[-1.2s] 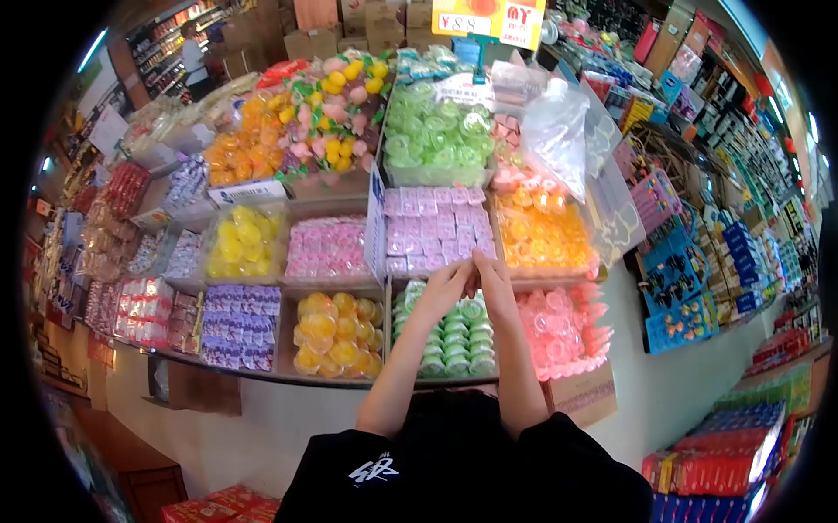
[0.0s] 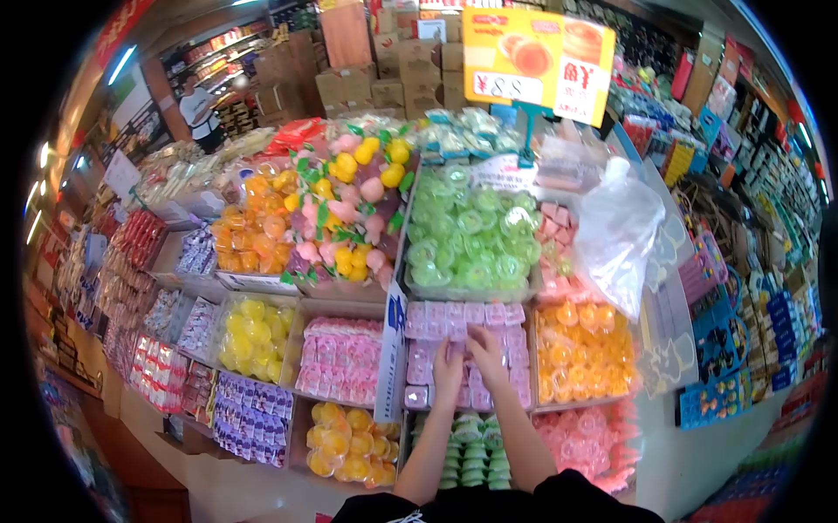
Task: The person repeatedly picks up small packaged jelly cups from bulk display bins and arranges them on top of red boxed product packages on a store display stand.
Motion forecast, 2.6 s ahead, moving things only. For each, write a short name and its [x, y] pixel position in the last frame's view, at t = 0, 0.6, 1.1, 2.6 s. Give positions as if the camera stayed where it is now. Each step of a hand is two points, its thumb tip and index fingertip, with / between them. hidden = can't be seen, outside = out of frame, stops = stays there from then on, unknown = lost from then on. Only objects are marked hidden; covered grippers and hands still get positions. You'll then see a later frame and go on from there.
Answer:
small purple jelly cup: [457, 332] [486, 354] [505, 441] hidden
left hand: [459, 351]/[451, 335] [489, 372]/[483, 368] [493, 462]/[492, 449] unknown
right hand: [467, 340]/[469, 328] [494, 360]/[500, 352] [504, 456]/[527, 430] unknown

